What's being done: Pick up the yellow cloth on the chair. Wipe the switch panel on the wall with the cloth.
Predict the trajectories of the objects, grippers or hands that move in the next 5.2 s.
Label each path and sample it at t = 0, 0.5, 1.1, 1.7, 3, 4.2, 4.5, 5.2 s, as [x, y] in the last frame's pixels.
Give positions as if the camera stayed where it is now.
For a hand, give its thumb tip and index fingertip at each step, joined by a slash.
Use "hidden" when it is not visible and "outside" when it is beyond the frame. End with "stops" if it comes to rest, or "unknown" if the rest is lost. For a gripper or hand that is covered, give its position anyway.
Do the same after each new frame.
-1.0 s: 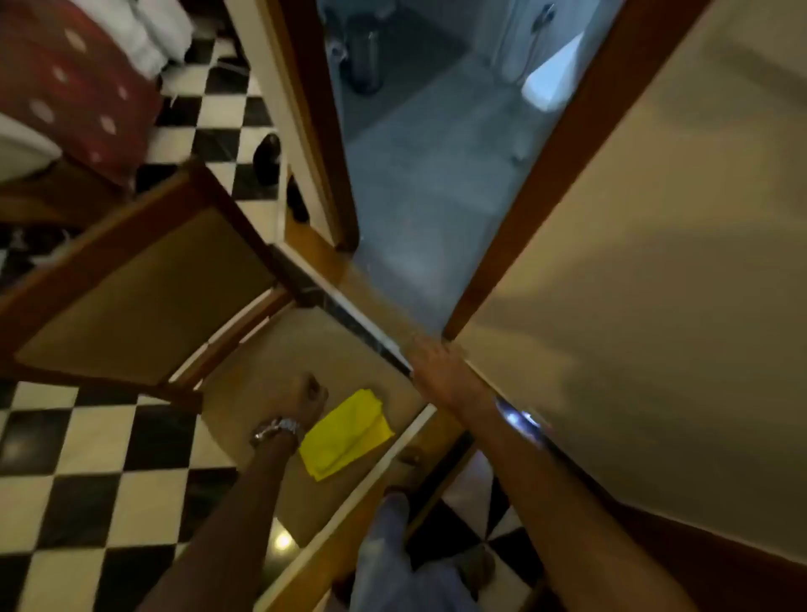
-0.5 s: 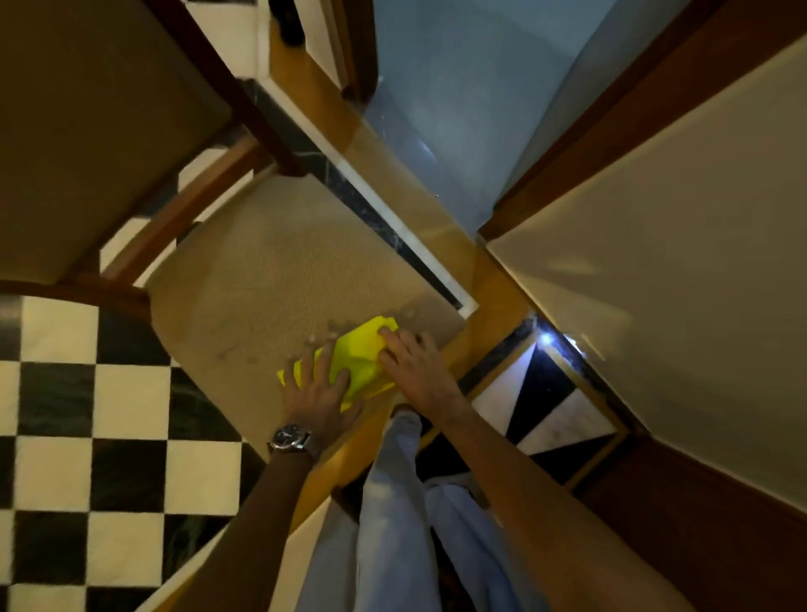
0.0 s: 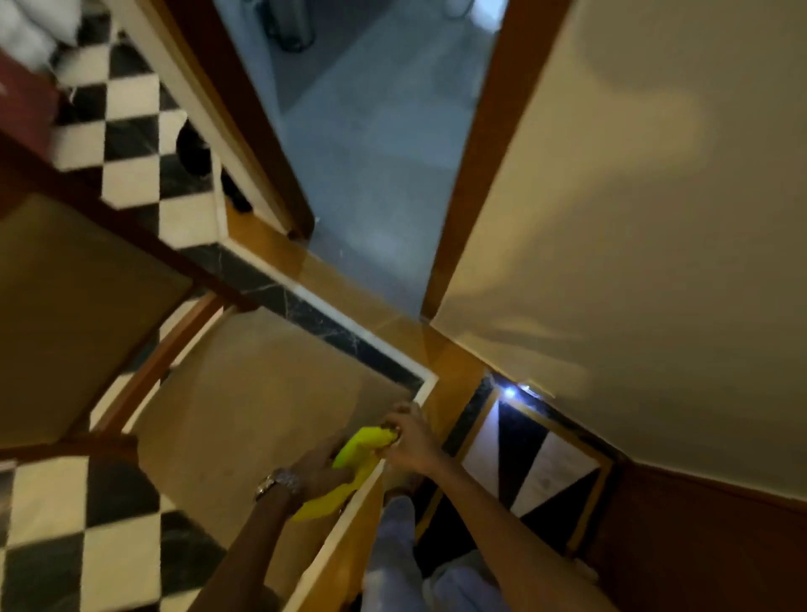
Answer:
left hand: [351, 475]/[355, 434] outside unknown
right hand: [378, 450]/[385, 426] outside unknown

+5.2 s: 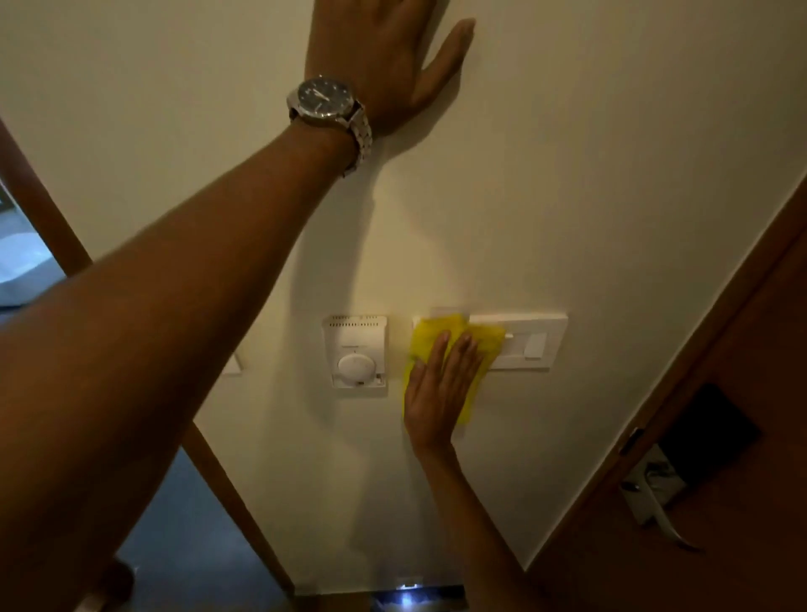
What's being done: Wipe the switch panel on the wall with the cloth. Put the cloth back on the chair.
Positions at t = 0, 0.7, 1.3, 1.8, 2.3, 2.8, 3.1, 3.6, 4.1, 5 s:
yellow cloth: [451, 357] [453, 340] [450, 356] [447, 376] [441, 394] [434, 391] [443, 389] [432, 396] [418, 412] outside
left hand: [462, 13]/outside [464, 22]/outside [464, 14]/outside [463, 12]/outside [465, 13]/outside [459, 7]/outside [458, 19]/outside [455, 34]/[412, 24] [387, 127]/[374, 75] outside
right hand: [422, 355]/[457, 332] [423, 334]/[458, 308] [423, 354]/[454, 330] [421, 373]/[454, 347] [421, 389]/[440, 369] [424, 377]/[458, 355] [435, 377]/[469, 353] [437, 373]/[468, 347] [435, 384]/[469, 368] outside

